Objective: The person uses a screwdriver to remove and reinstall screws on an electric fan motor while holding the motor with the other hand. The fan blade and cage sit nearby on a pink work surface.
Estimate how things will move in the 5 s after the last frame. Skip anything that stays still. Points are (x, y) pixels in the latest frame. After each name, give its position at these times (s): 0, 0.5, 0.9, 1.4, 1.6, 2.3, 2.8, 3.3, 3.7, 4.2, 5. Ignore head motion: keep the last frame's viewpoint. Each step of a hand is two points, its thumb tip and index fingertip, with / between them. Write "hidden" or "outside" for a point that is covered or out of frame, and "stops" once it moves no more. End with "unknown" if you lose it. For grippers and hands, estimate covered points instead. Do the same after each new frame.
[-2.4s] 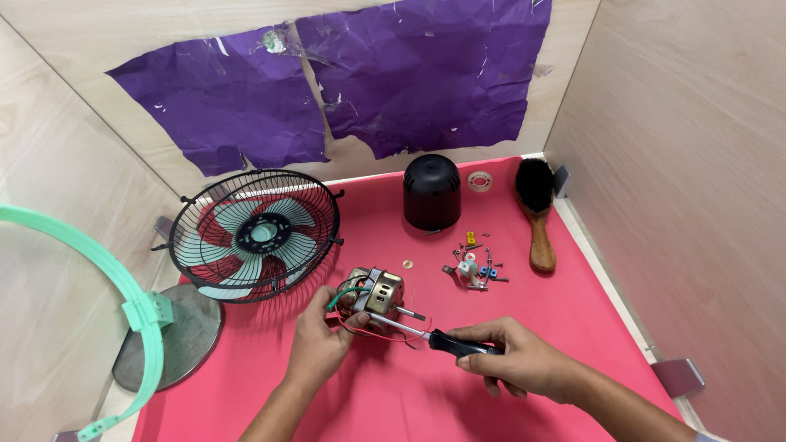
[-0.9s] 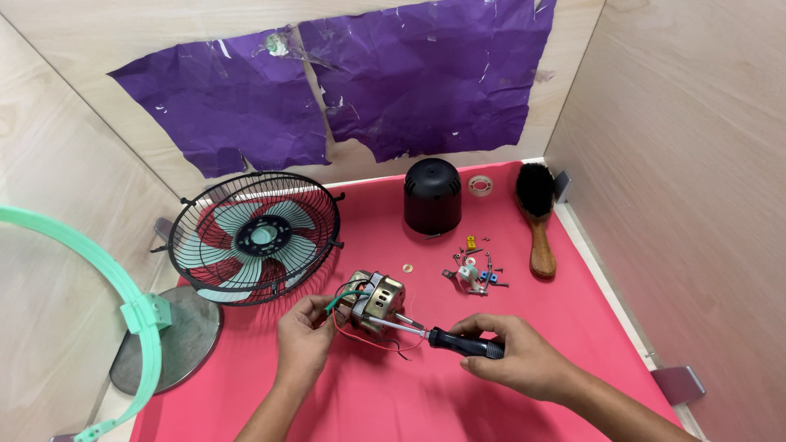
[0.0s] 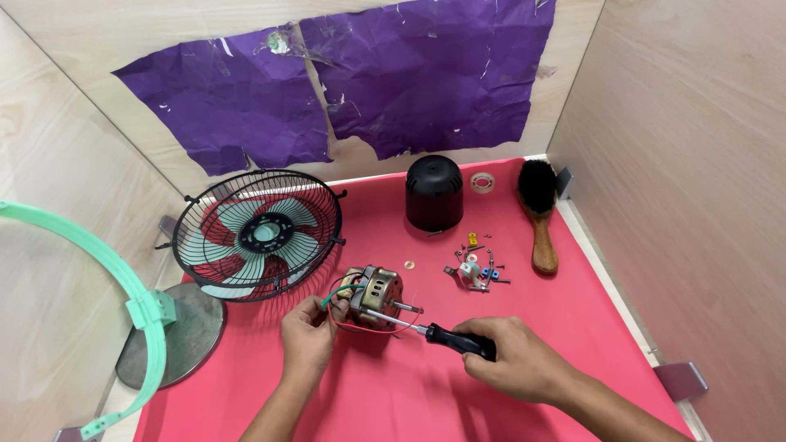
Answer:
right hand: (474, 360)/(462, 342) (464, 354)/(456, 322) (474, 355)/(460, 332) (476, 361)/(464, 333) (476, 360)/(468, 335) (465, 355)/(460, 321) (469, 358)/(458, 326) (458, 357)/(453, 333) (464, 350)/(455, 336) (468, 343)/(459, 331) (469, 356)/(467, 332)

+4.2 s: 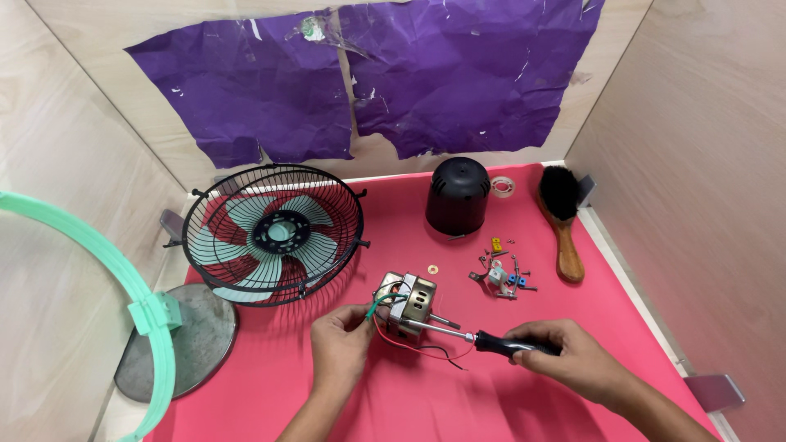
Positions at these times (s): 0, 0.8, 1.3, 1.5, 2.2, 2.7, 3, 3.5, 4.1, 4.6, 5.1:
right hand: (518, 357)/(503, 343) (520, 371)/(512, 344) (529, 361)/(519, 340) (524, 363)/(520, 333) (517, 356)/(508, 345) (520, 369)/(512, 336) (520, 372)/(517, 345) (519, 364)/(514, 346) (522, 363)/(517, 336) (524, 361)/(513, 340) (525, 366)/(508, 346)

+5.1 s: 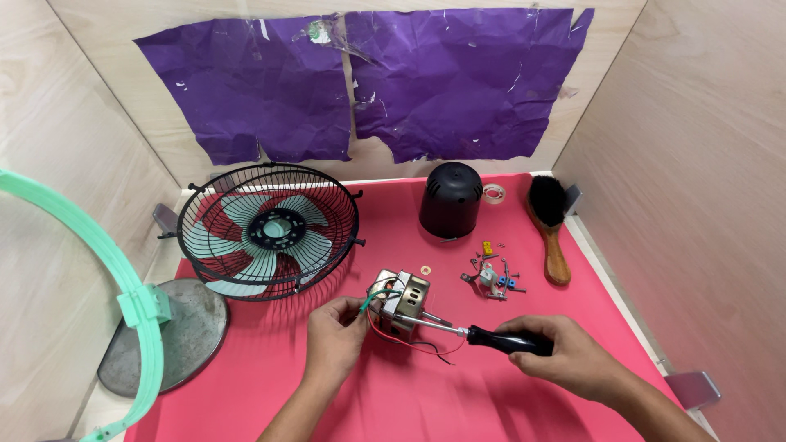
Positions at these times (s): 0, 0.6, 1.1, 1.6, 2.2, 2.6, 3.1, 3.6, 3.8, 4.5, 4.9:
right hand: (517, 359)/(500, 341) (509, 364)/(499, 344) (516, 364)/(499, 344) (514, 358)/(499, 345) (509, 353)/(501, 340) (502, 365)/(500, 332) (505, 365)/(499, 336) (508, 371)/(504, 344) (500, 368)/(499, 340) (516, 361)/(499, 344) (499, 364)/(492, 333)

